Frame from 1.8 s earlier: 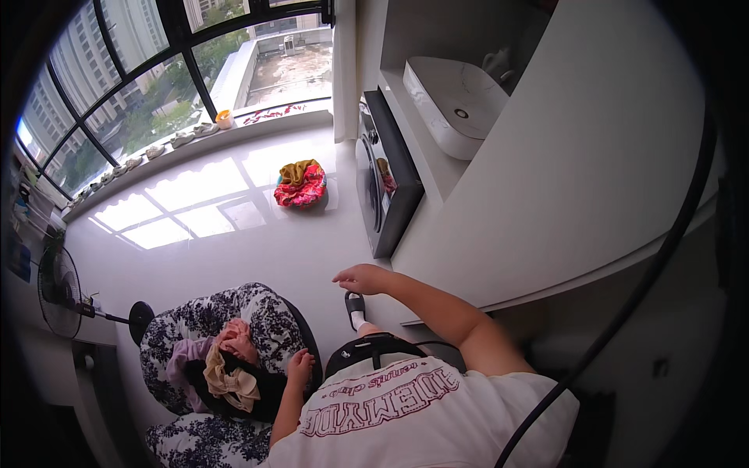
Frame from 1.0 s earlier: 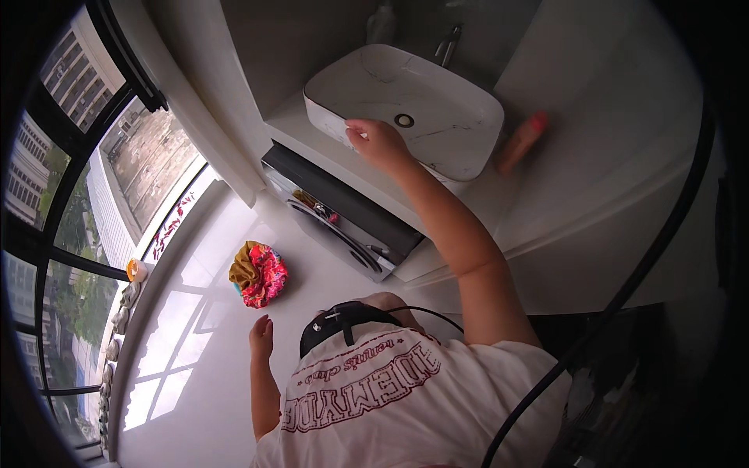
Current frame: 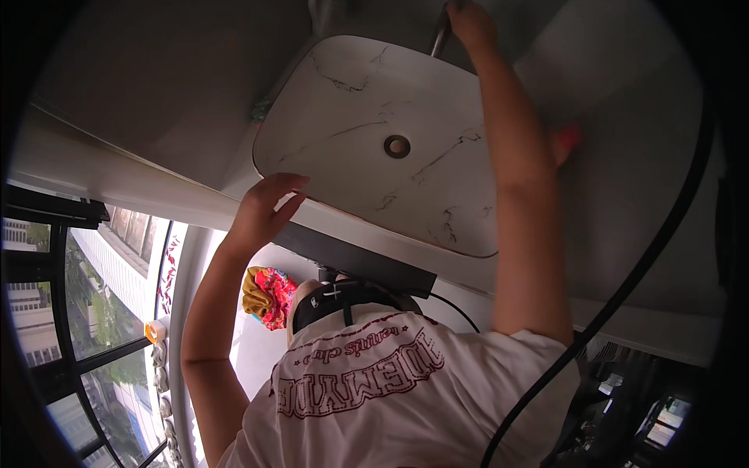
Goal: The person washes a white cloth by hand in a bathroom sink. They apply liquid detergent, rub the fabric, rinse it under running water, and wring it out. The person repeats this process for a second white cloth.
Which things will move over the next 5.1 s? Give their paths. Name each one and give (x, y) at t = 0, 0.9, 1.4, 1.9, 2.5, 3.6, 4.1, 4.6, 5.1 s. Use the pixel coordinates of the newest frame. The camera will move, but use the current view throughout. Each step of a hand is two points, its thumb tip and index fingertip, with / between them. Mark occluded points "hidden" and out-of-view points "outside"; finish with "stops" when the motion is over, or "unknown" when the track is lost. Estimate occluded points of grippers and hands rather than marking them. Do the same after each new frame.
metal faucet lever: (449, 7) hidden hidden (468, 2) (468, 2) (468, 2) (468, 2) hidden hidden
left hand: (300, 198)/(306, 181) (402, 148)/(398, 141) (415, 85)/(427, 91) (392, 137)/(393, 110) unknown
right hand: (450, 3)/(458, 6) (418, 86)/(412, 87) (429, 73)/(426, 72) (441, 103)/(471, 95) (431, 105)/(456, 89) (421, 190)/(422, 187) (423, 180)/(424, 180) (430, 183)/(430, 179) (432, 181)/(433, 175)

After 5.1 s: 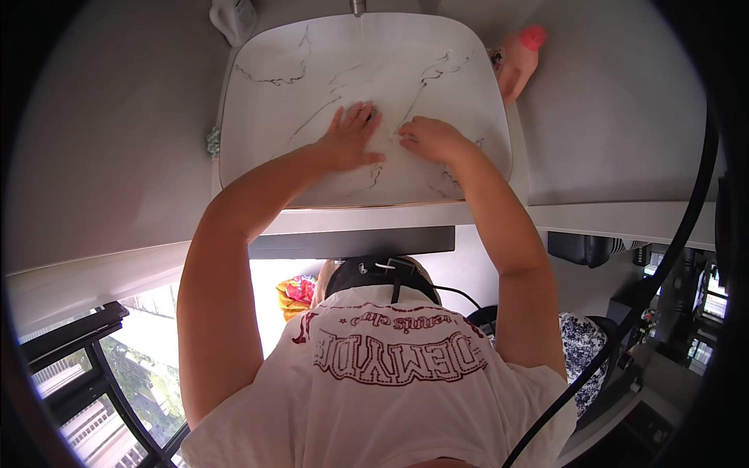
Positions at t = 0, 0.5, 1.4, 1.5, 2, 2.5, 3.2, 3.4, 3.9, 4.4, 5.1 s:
pink detergent bottle: (518, 64) (518, 64) (518, 64) (518, 64) (518, 64) (518, 64) (518, 64) (518, 64) (518, 64) (513, 60) (558, 66)
translucent pink bottle cap: (534, 37) (534, 37) (534, 37) (534, 37) (534, 37) (534, 37) (534, 37) (534, 37) (534, 37) (529, 33) (587, 23)
left hand: (379, 153)/(374, 112) (312, 128)/(309, 100) (331, 135)/(331, 111) (338, 142)/(334, 113) (350, 149)/(346, 119) (345, 147)/(337, 111) (345, 114)/(347, 95) (341, 111)/(345, 97) (355, 131)/(361, 114) (355, 132)/(355, 114) (309, 89)/(299, 52)
right hand: (406, 142)/(405, 135) (418, 117)/(415, 102) (379, 109)/(372, 99) (376, 116)/(368, 107) (372, 114)/(368, 110) (372, 115)/(366, 110) (397, 91)/(388, 84) (396, 92)/(391, 80) (448, 96)/(446, 79) (520, 68)/(536, 72) (572, 73)/(569, 75)

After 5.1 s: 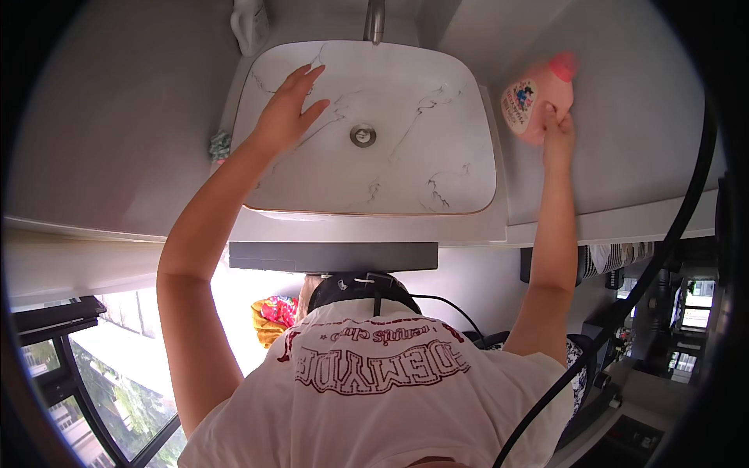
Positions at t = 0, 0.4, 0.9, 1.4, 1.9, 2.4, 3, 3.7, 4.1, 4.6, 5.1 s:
pink detergent bottle: (537, 101) (497, 105) (419, 129) (432, 129) (458, 155) (450, 156) (449, 135) (471, 162) (435, 150) (466, 142) (479, 177)
translucent pink bottle cap: (565, 63) (495, 21) (377, 71) (364, 63) (301, 90) (314, 95) (316, 96) (316, 95) (315, 97) (317, 99) (334, 105)
left hand: (327, 103)/(323, 68) (430, 56)/(427, 2) (390, 59)/(371, 64) (362, 42)/(354, 72) (291, 76)/(299, 101) (310, 86)/(306, 106) (309, 87)/(307, 107) (311, 87)/(307, 105) (309, 87)/(305, 108) (312, 91)/(306, 109) (336, 98)/(322, 114)
right hand: (549, 106)/(546, 108) (523, 109)/(523, 103) (424, 134)/(441, 129) (435, 132)/(451, 124) (454, 148)/(469, 137) (444, 151)/(459, 138) (438, 123)/(455, 115) (459, 149)/(476, 138) (427, 137)/(444, 125) (452, 125)/(471, 116) (471, 165)/(486, 155)

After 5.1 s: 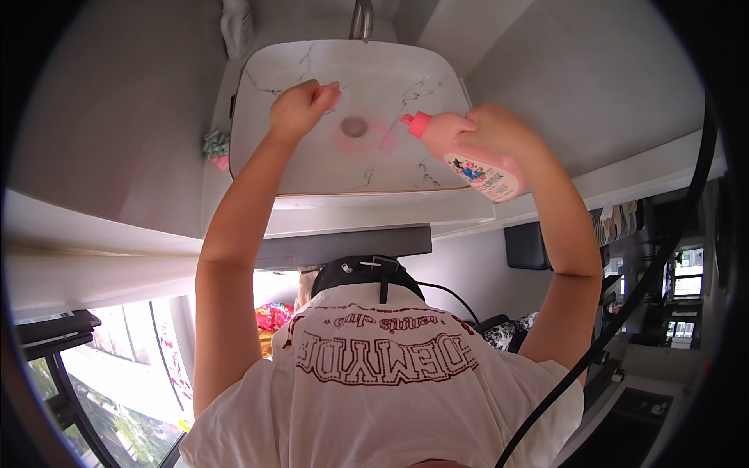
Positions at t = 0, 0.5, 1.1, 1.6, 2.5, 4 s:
pink detergent bottle: (470, 154) (453, 144) (445, 136) (448, 138) (452, 138) (511, 135)
translucent pink bottle cap: (332, 96) (364, 82) (413, 72) (419, 82) (415, 86) (528, 119)
left hand: (336, 88)/(321, 105) (374, 71)/(349, 90) (427, 79)/(410, 67) (424, 96)/(420, 76) (418, 97)/(403, 78) (235, 136)/(226, 123)
right hand: (463, 142)/(475, 134) (451, 133)/(463, 125) (456, 134)/(462, 129) (457, 139)/(462, 131) (461, 141)/(470, 132) (504, 147)/(501, 149)

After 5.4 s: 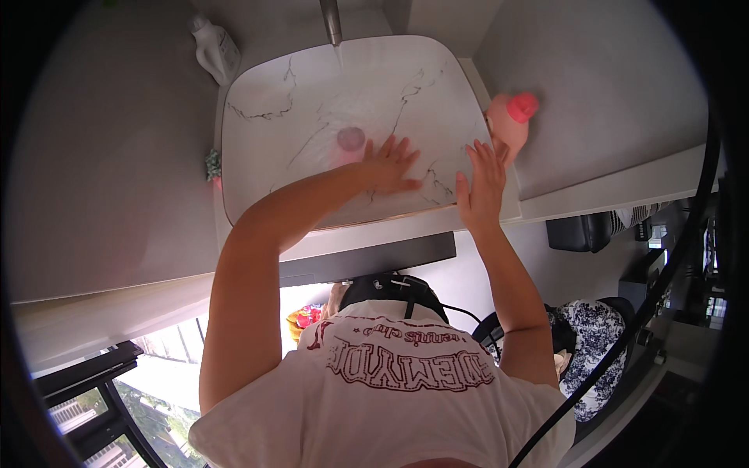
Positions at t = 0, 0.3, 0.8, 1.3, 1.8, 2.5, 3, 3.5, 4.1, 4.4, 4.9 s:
left hand: (418, 185)/(413, 151) (354, 203)/(354, 169) (356, 142)/(339, 113) (385, 206)/(396, 179) (361, 91)/(363, 87) (326, 62)/(339, 60) (329, 71)/(331, 70) (340, 66)/(348, 65) (344, 69)/(351, 66) (347, 49)/(346, 42) (343, 53)/(350, 55)

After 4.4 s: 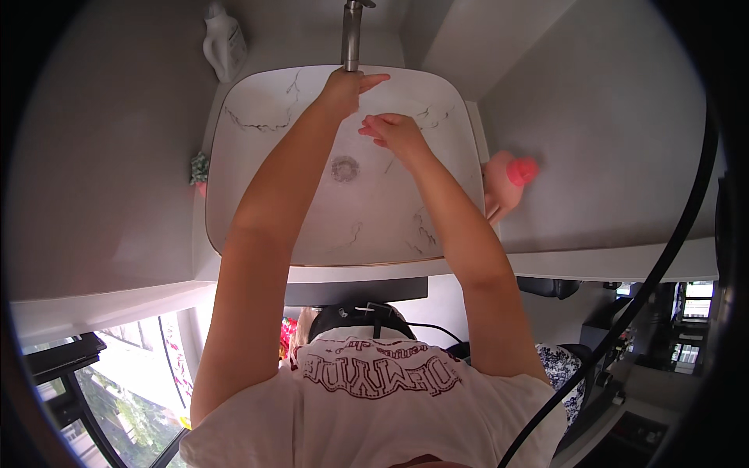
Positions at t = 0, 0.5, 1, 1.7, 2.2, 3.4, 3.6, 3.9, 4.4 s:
left hand: (361, 74)/(361, 66) (356, 79)/(361, 81) (336, 122)/(327, 112) (308, 196)/(306, 168) (283, 197)/(295, 161) (281, 414)/(261, 414) (297, 429)/(281, 428) (315, 433)/(307, 430) (302, 377)/(285, 374)
right hand: (373, 117)/(368, 116) (354, 93)/(347, 92) (348, 146)/(351, 118) (358, 183)/(356, 168) (369, 173)/(362, 154) (373, 159)/(370, 128) (345, 284)/(336, 270) (348, 344)/(341, 334) (359, 374)/(356, 367)

